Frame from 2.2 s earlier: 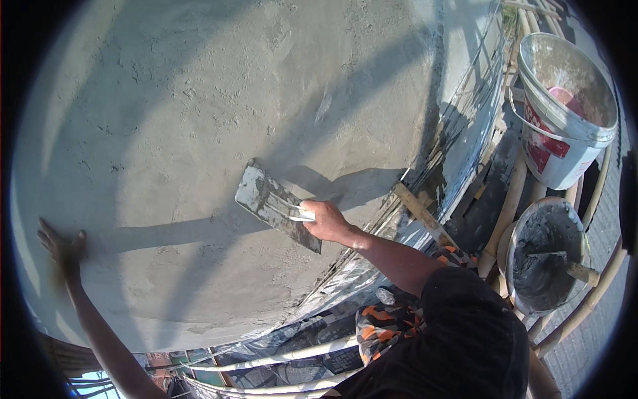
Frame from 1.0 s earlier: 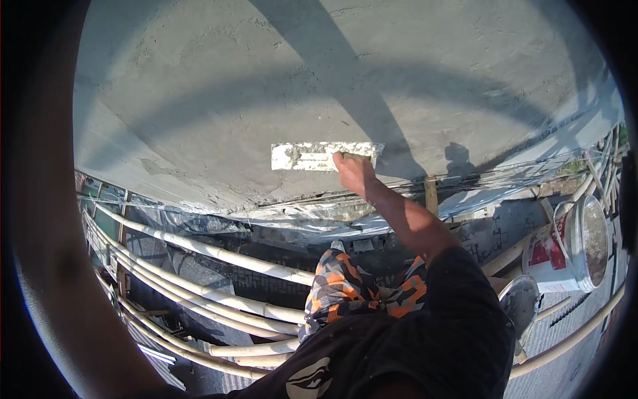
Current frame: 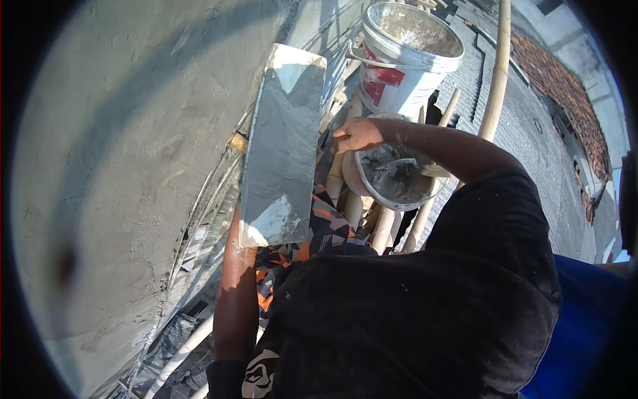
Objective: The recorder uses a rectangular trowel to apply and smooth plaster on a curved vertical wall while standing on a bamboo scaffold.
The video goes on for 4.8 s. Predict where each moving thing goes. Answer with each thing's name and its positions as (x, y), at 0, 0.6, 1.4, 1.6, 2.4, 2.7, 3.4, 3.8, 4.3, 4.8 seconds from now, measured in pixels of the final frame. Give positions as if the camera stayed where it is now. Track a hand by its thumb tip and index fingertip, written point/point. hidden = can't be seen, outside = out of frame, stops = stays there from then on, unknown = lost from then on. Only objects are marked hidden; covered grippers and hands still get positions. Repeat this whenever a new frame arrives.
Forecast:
rectangular plastering trowel with white handle: (283, 148) (332, 142) (348, 146) (327, 136) (377, 117) (350, 117) (269, 93) (261, 73) (246, 48) (230, 64)
small mason's trowel with wooden handle: (415, 168) (408, 144) (405, 179) (407, 172) (417, 139) (420, 154) (414, 177) (411, 189) stops
left hand: (236, 220)/(259, 210) (320, 170)/(337, 168) (336, 169)/(346, 167) (313, 160)/(330, 156) (350, 138)/(366, 135) (323, 135)/(341, 132) (237, 129)/(266, 125) (98, 123)/(97, 127) unknown
right hand: (344, 157)/(341, 151) (423, 146)/(424, 144) (422, 190)/(416, 188) (425, 187)/(420, 187) (411, 170)/(408, 149) (442, 171)/(442, 167) (271, 120)/(261, 109) (269, 88)/(257, 80) (248, 58)/(247, 58) (227, 75)/(228, 73)

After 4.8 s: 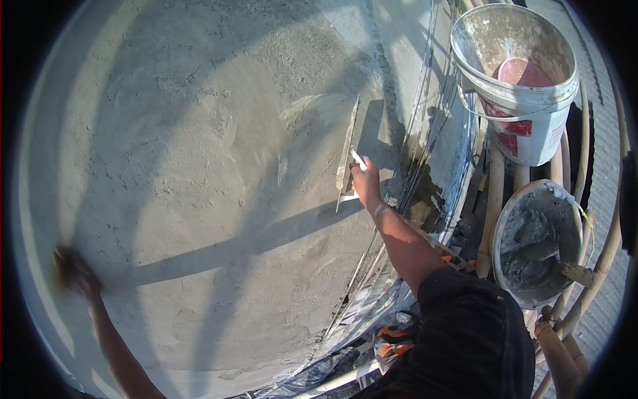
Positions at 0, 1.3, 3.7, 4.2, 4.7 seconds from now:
rectangular plastering trowel with white handle: (349, 155) (365, 190) (354, 197) (330, 208) (256, 218)
right hand: (349, 167)/(351, 163) (361, 192)/(364, 188) (351, 215)/(357, 211) (332, 226)/(336, 220) (286, 237)/(290, 226)

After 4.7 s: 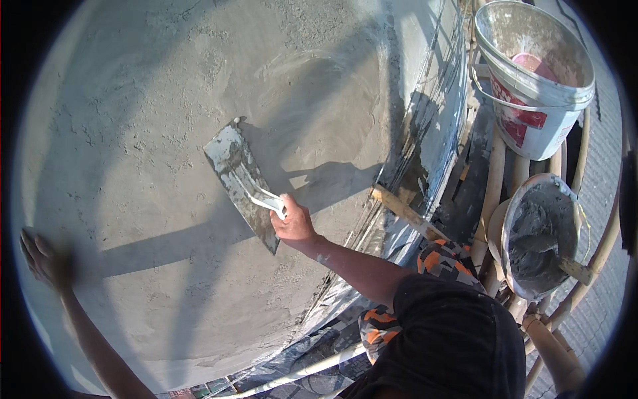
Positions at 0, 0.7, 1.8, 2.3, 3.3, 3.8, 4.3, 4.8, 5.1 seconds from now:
rectangular plastering trowel with white handle: (244, 186) (274, 241) (290, 217) (205, 253) (191, 231) (170, 195) (145, 154) (172, 94) (223, 170)
right hand: (276, 209)/(282, 197) (305, 241)/(303, 229) (318, 219)/(319, 210) (243, 252)/(242, 241) (224, 215)/(221, 205) (209, 204)/(206, 190) (191, 140)/(188, 131) (222, 110)/(211, 87) (267, 181)/(254, 164)

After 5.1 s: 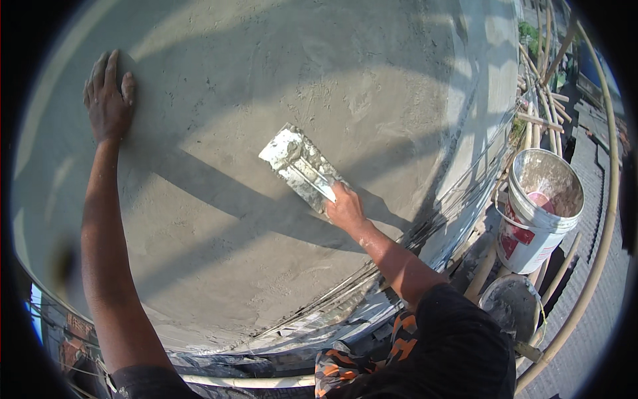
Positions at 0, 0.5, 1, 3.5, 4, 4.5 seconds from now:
rectangular plastering trowel with white handle: (304, 170) (281, 114) (362, 138) (292, 249) (401, 268) (398, 305)
small mason's trowel with wooden handle: (523, 348) (523, 348) (523, 348) (523, 348) (523, 348) (521, 335)
right hand: (331, 198)/(330, 180) (314, 139)/(312, 124) (364, 155)/(363, 142) (313, 265)/(308, 251) (399, 273)/(391, 267) (444, 324)/(443, 324)

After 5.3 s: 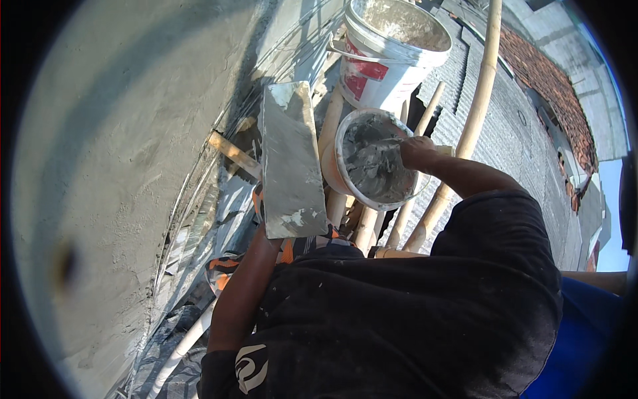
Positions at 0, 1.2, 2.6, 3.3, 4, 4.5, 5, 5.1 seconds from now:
rectangular plastering trowel with white handle: (293, 160) (331, 134) (217, 112) outside hidden (232, 3) hidden hidden
small mason's trowel with wooden handle: (393, 152) (395, 125) (389, 156) stops
left hand: (280, 176)/(298, 171) (318, 144)/(340, 143) unknown
right hand: (408, 159)/(409, 158) (399, 163)/(399, 166) (221, 123)/(215, 103) outside unknown

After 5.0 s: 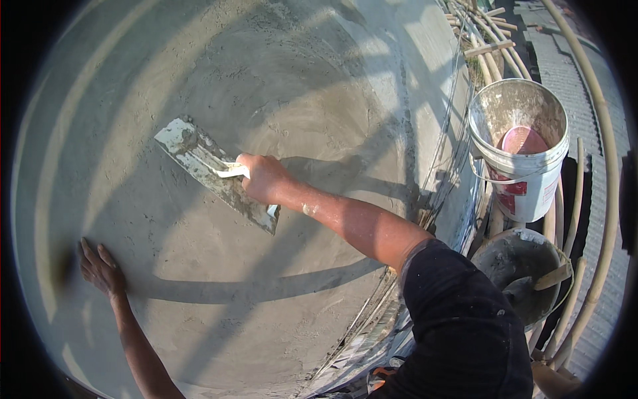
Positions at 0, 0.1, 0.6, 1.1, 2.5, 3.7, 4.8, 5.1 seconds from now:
rectangular plastering trowel with white handle: (215, 173) (234, 215) (254, 220) (264, 162) (243, 169) (375, 129) (364, 186) (407, 145)
right hand: (253, 175)/(250, 166) (268, 209)/(261, 198) (290, 209)/(284, 201) (300, 156)/(293, 149) (282, 172)/(275, 164) (383, 142)/(380, 138) (378, 189)/(376, 183) (408, 145)/(407, 144)

